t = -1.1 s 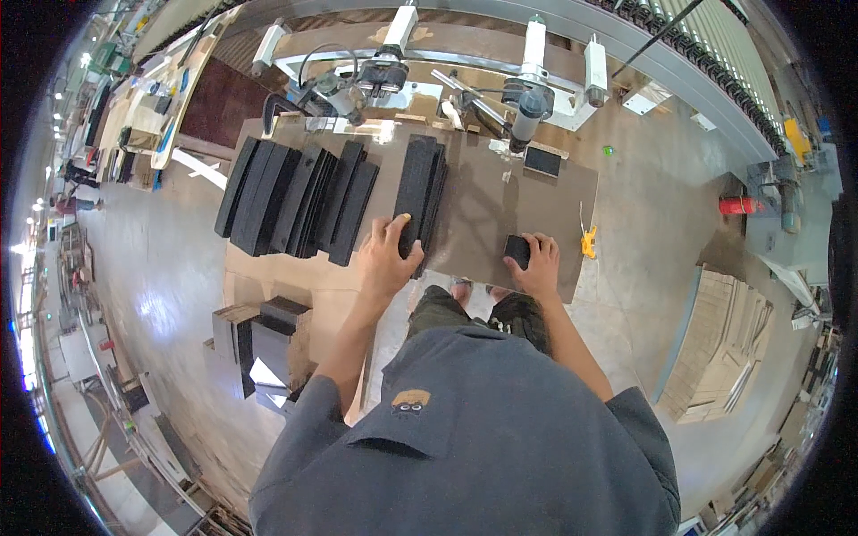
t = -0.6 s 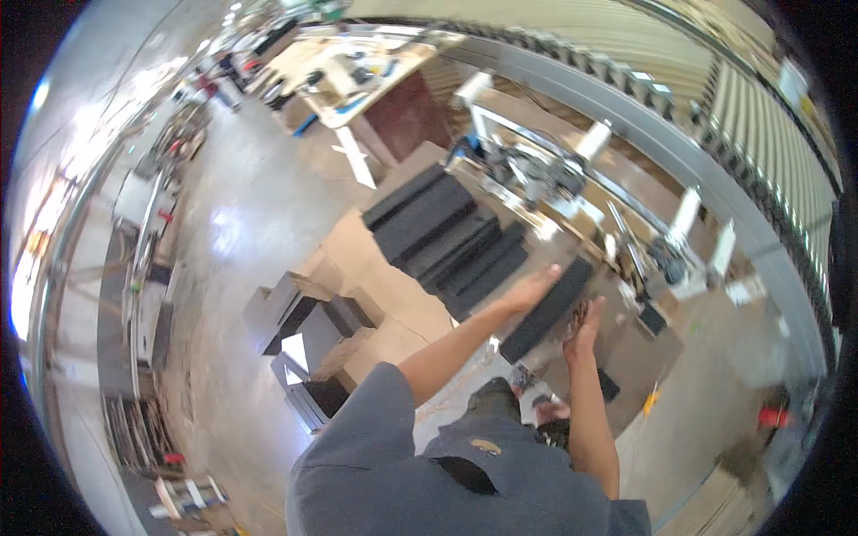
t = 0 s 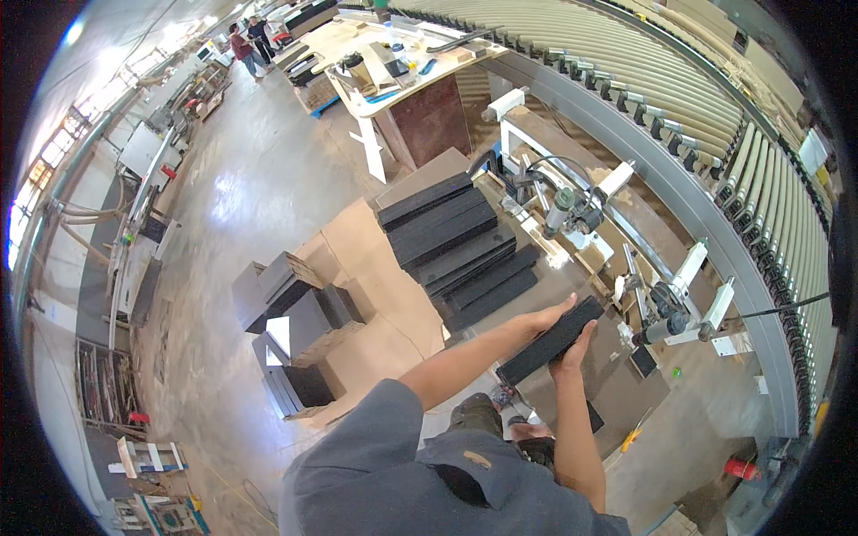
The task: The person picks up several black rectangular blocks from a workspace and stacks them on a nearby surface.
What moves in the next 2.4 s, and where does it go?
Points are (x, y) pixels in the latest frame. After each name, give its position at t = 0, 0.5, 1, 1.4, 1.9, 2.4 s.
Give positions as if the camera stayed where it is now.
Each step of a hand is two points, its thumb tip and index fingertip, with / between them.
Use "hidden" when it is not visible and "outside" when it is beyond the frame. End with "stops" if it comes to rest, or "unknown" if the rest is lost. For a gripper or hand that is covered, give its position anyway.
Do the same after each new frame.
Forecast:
stack of long black rectangular blocks: (551, 340) (553, 342) (554, 345) (553, 344) (543, 319) (544, 313)
left hand: (578, 294)/(590, 320) (571, 300)/(583, 328) (539, 332)/(551, 349) (527, 342)/(537, 358) (520, 319)/(525, 329) (470, 328)/(452, 313)
right hand: (597, 319)/(570, 306) (599, 327)/(572, 309) (566, 363)/(539, 341) (560, 362)/(529, 345) (556, 337)/(527, 321) (550, 365)/(560, 360)

